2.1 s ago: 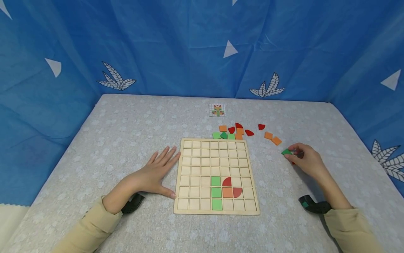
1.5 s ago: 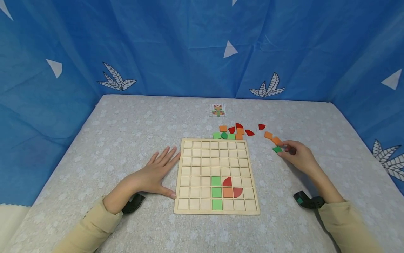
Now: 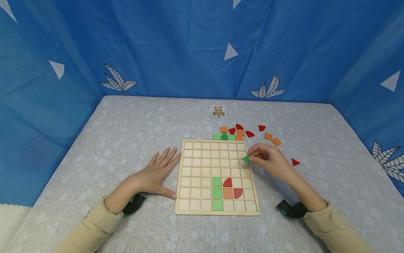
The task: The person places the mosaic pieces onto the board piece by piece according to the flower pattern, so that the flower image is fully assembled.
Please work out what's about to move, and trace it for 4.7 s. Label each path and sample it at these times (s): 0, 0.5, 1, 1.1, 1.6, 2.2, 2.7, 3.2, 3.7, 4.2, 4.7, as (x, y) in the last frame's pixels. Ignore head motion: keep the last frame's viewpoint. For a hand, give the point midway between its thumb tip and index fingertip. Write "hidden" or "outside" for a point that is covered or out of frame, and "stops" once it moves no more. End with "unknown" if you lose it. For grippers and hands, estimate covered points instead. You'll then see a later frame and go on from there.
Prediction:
dark green quarter-circle tile: (247, 159) (228, 171) stops
red triangle tile: (295, 162) (295, 162) (295, 162) (295, 162) (295, 162) (295, 162) (294, 160) (292, 158) (280, 154) (242, 147) (218, 150)
right hand: (250, 158) (227, 169) (225, 170) (225, 169) (230, 166) (286, 151) (293, 162) (291, 161) (284, 156) (245, 147) (219, 150)

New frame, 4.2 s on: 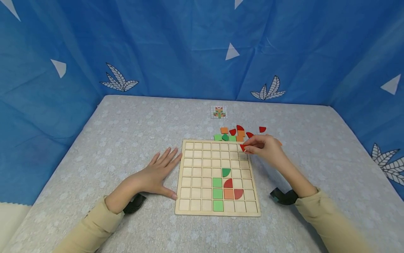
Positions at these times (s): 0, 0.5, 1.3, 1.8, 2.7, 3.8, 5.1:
red triangle tile: (243, 148) (218, 150) (215, 154) stops
orange square tile: (277, 143) (277, 143) (277, 143) (277, 143) hidden (276, 142) (255, 141)
right hand: (245, 148) (220, 150) (218, 154) (217, 153) (270, 136) (278, 143) (259, 140)

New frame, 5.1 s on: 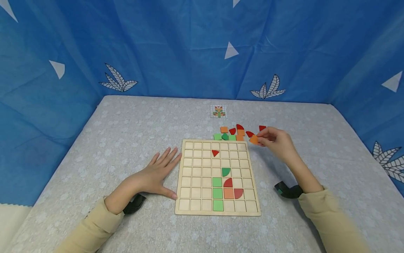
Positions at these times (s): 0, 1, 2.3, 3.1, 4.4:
orange square tile: (254, 140) (216, 162) stops
orange square tile: (269, 137) (269, 137) (269, 137) (270, 136) (223, 161)
right hand: (258, 139) (217, 161) (272, 135) (273, 135) (226, 159)

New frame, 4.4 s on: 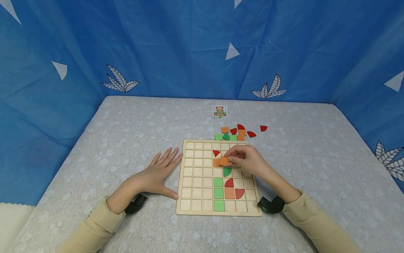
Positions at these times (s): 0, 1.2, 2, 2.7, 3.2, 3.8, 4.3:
orange square tile: (223, 161) (217, 171) stops
right hand: (227, 159) (218, 169) (221, 163) (248, 130) (249, 134) (250, 136) (252, 136)

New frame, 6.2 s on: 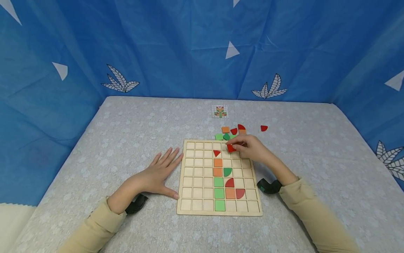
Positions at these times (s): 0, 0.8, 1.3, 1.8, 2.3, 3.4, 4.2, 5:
right hand: (230, 145) (227, 155) (229, 152) (227, 152) (227, 153) (240, 135) stops

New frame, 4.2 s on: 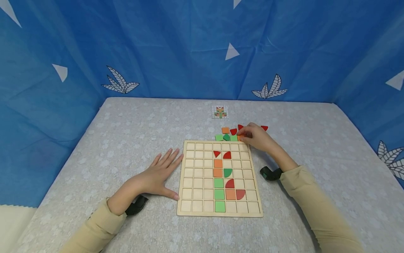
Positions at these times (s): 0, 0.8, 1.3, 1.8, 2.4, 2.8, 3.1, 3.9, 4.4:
orange square tile: (241, 138) (241, 138) (236, 146) (228, 160) stops
right hand: (240, 138) (240, 137) (237, 144) (229, 159) (228, 162) (232, 150) (244, 133) stops

